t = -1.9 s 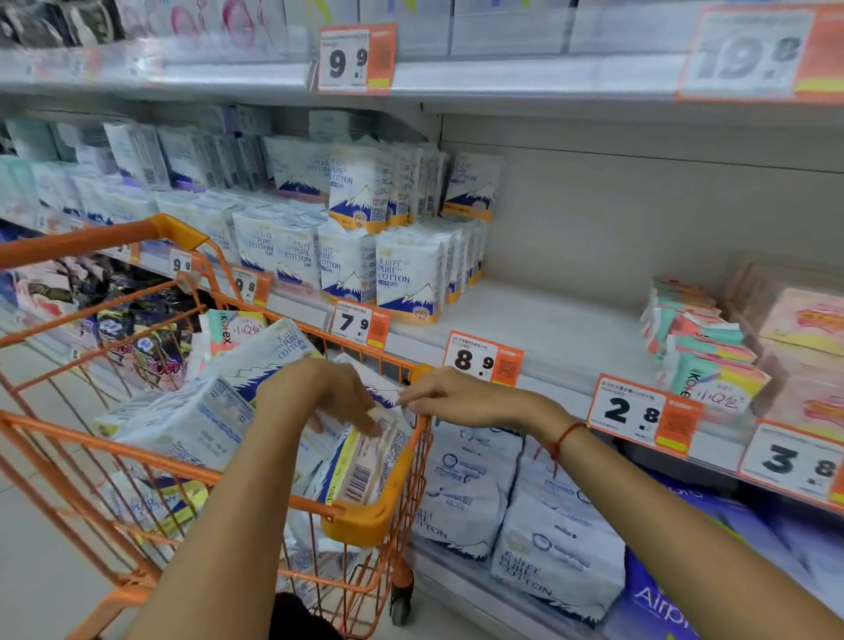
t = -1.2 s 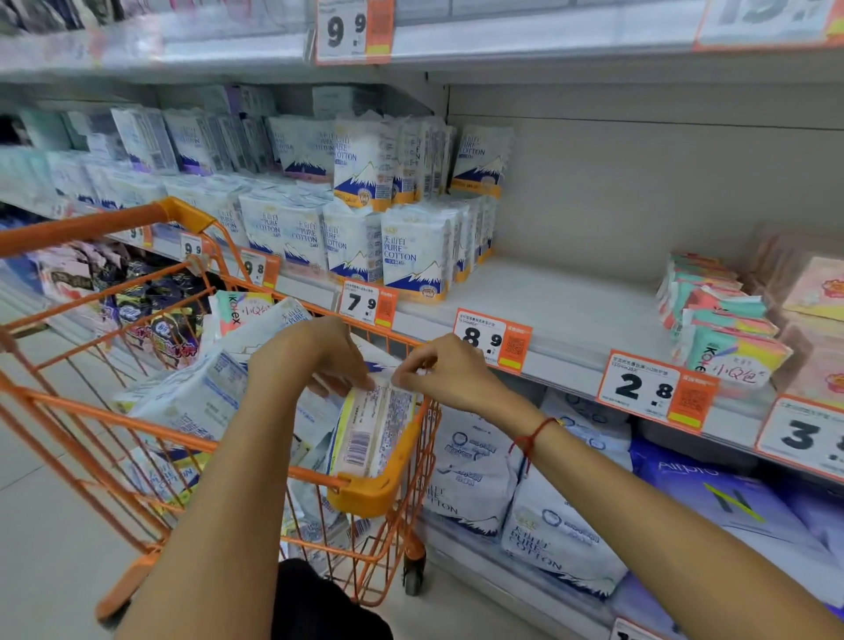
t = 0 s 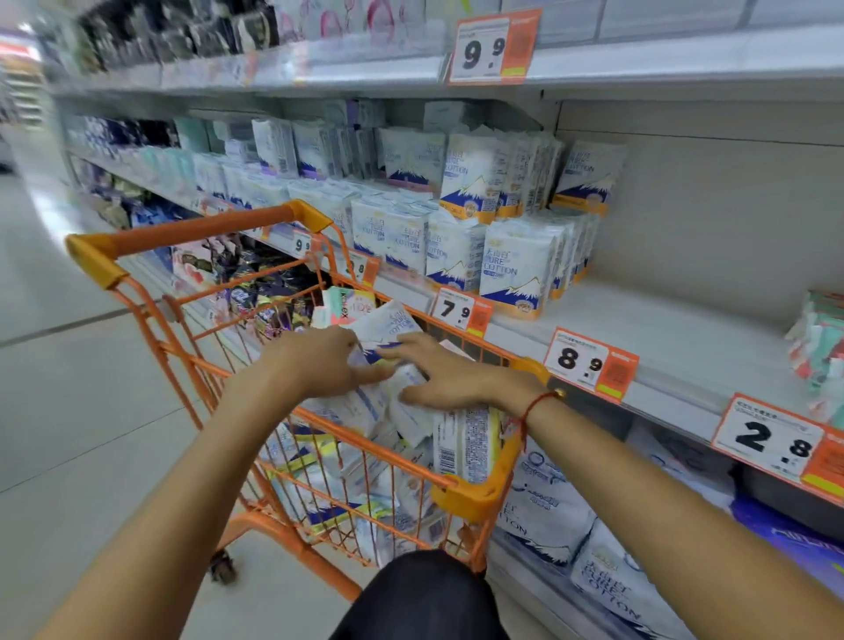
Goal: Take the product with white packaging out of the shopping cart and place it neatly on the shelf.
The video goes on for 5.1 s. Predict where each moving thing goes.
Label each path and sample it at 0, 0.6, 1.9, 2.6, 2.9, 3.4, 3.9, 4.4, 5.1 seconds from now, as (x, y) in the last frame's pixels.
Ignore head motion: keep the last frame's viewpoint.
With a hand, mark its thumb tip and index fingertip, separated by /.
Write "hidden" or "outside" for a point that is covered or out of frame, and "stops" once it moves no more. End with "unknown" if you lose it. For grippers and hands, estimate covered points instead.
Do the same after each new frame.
small teal and pink Kotex pack: (350, 305) (343, 306) (699, 298) outside outside outside outside outside hidden
small teal and pink Kotex pack: hidden (305, 321) (618, 218) (772, 272) (773, 285) (750, 285) (753, 283) (753, 284) outside
left hand: (391, 365)/(352, 352) (284, 310)/(289, 316) (588, 226)/(564, 228) (749, 270)/(749, 278) (761, 280)/(764, 286) (739, 281)/(734, 288) (744, 277)/(742, 282) (744, 278)/(743, 283) outside
right hand: (397, 394)/(379, 353) (349, 283)/(336, 271) (718, 279)/(703, 280) outside outside outside outside outside outside

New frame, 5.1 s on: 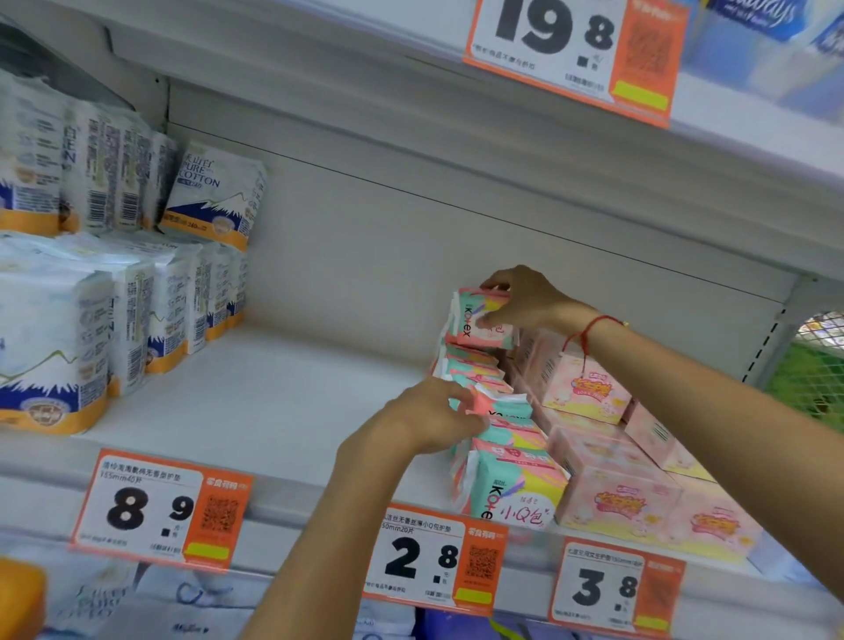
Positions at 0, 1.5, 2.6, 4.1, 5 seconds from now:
small teal and pink Kotex pack: (481, 319) (483, 337) stops
white Pure Cotton pack with yellow stripe: hidden hidden outside (358, 330) (314, 360)
white Pure Cotton pack with yellow stripe: hidden hidden hidden (176, 367) (234, 360)
left hand: (491, 416)/(479, 390) outside outside (123, 432)/(131, 298) (201, 403)/(218, 331)
right hand: (479, 319)/(480, 288) outside outside/(74, 460) (359, 346)/(364, 351) (300, 357)/(337, 299)

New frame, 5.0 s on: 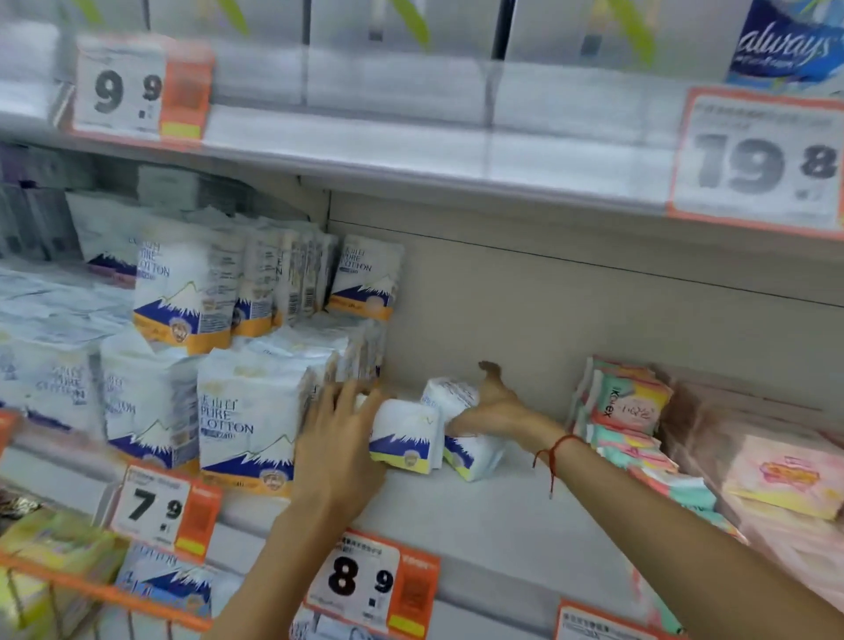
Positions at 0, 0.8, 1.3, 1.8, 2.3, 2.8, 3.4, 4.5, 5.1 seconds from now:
white Pure Cotton pack with yellow stripe: (462, 429) (416, 380) (416, 379) (416, 371) (416, 371) (416, 371) hidden hidden hidden
white Pure Cotton pack with yellow stripe: (402, 435) (423, 453) (423, 453) (428, 446) (405, 398) stops
white Pure Cotton pack with yellow stripe: hidden hidden hidden hidden hidden hidden hidden outside (453, 468)
left hand: (374, 470)/(385, 406) (397, 439)/(413, 406) (392, 436)/(411, 405) (362, 447)/(398, 393) (364, 455)/(401, 414) (396, 469)/(399, 449) outside unknown
right hand: (448, 426)/(474, 364) (436, 374)/(422, 353) (438, 382)/(425, 354) (451, 465)/(443, 414) (423, 404)/(423, 378) (440, 408)/(441, 371) outside outside/(149, 623) (511, 425)/(470, 460)

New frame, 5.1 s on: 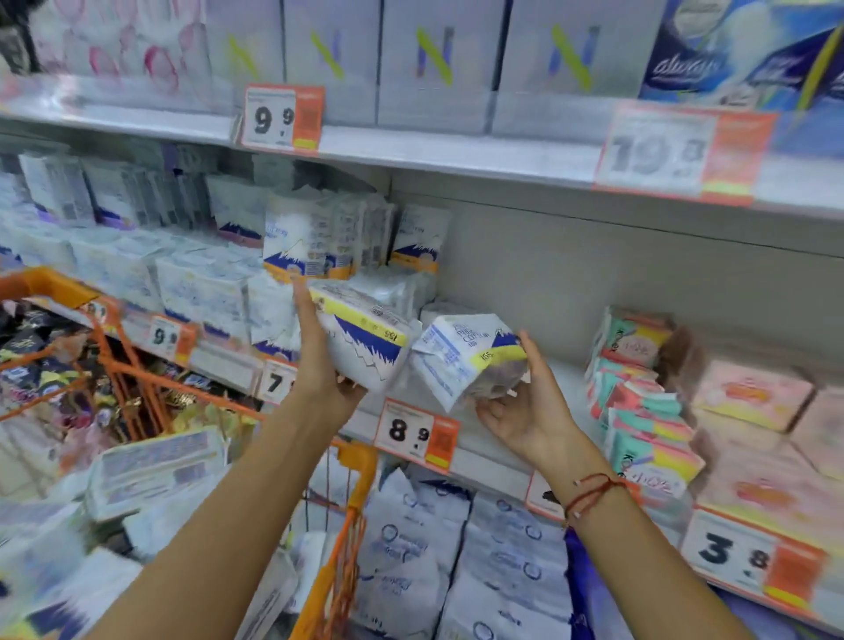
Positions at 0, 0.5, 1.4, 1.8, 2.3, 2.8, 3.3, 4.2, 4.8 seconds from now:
white Pure Cotton pack with yellow stripe: (468, 358) (463, 354) (433, 330) (437, 330) (442, 330) (448, 331) (448, 331) hidden hidden
white Pure Cotton pack with yellow stripe: (359, 334) (363, 353) (369, 350) (408, 353) (434, 352) (435, 377) (440, 366) (424, 368) (424, 368)
white Pure Cotton pack with yellow stripe: hidden (214, 515) (214, 515) (214, 515) (214, 515) (214, 515) (222, 516) (236, 519) (243, 523)
white Pure Cotton pack with yellow stripe: (156, 471) (156, 471) (156, 471) (156, 471) (156, 471) (156, 471) (156, 471) (156, 471) (175, 479)
left hand: (309, 273)/(360, 300) (314, 329)/(348, 325) (323, 319)/(357, 324) (399, 310)/(415, 324) (411, 355)/(386, 325) (416, 365)/(428, 353) (398, 344)/(429, 323) (283, 472)/(244, 455) (184, 444)/(222, 419)
right hand: (509, 332)/(481, 355) (476, 360)/(486, 370) (431, 349)/(441, 310) (398, 354)/(417, 295) (456, 353)/(482, 332) (465, 377)/(442, 344) (471, 369)/(458, 337) (284, 483)/(271, 456) (270, 546)/(287, 468)

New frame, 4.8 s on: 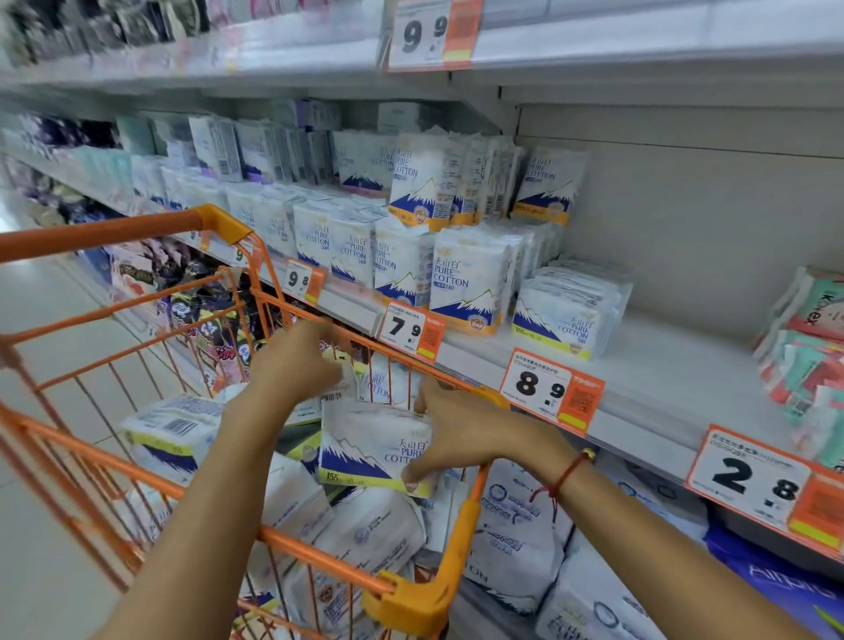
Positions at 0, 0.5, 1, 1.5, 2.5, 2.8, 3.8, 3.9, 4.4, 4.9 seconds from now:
white Pure Cotton pack with yellow stripe: (376, 449) (522, 298) (542, 324) (540, 322) (561, 331) (558, 340) (558, 340) (561, 342) (549, 327) (549, 327)
white Pure Cotton pack with yellow stripe: (310, 402) (333, 391) (355, 329) (417, 324) (643, 248) (620, 242) (595, 248) (597, 245) stops
left hand: (323, 368)/(354, 350) (315, 403)/(324, 348) (362, 326)/(338, 279) (400, 318)/(424, 321) (591, 282)/(597, 258) (591, 297)/(583, 288) (590, 297)/(583, 287) (590, 298)/(582, 287) (537, 248)/(544, 266) (384, 469)/(339, 472)
right hand: (400, 475)/(412, 405) (528, 310)/(532, 255) (547, 338)/(560, 308) (537, 303)/(549, 281) (653, 243)/(678, 216) (625, 252)/(632, 217) (623, 257)/(609, 232) (621, 257)/(618, 224) (588, 267)/(579, 244) (409, 494)/(397, 458)

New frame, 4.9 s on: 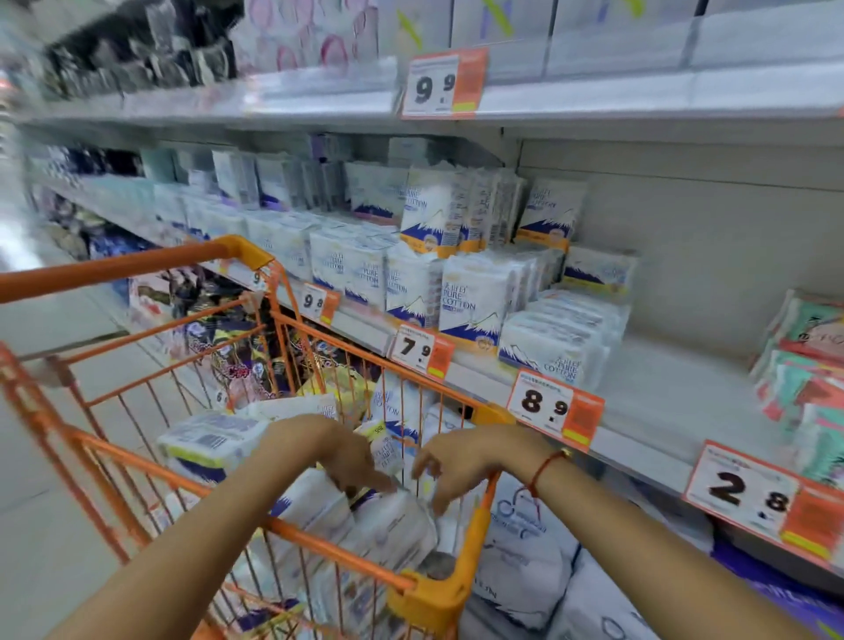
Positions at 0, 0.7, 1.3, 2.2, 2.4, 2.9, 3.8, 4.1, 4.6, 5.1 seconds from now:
white Pure Cotton pack with yellow stripe: (382, 541) (412, 404) (458, 369) (524, 335) (541, 313) (637, 298) (588, 276) (582, 275) (575, 272) hidden
white Pure Cotton pack with yellow stripe: hidden (359, 464) (359, 464) (366, 388) (424, 313) (550, 305) (516, 302) (517, 303) (519, 303) (565, 253)
left hand: (397, 482)/(354, 486) (416, 375)/(398, 374) (382, 371)/(385, 385) (384, 367)/(361, 380) (414, 301)/(415, 310) (547, 303)/(532, 295) (511, 304)/(505, 315) (511, 304)/(505, 314) (511, 304)/(511, 314) (560, 252)/(524, 238)
right hand: (422, 506)/(410, 473) (416, 416)/(439, 346) (460, 375)/(478, 344) (518, 352)/(509, 342) (549, 325)/(529, 319) (636, 300)/(645, 300) (590, 286)/(599, 256) (592, 277)/(594, 251) (575, 223)/(565, 227) (580, 278)/(610, 239)

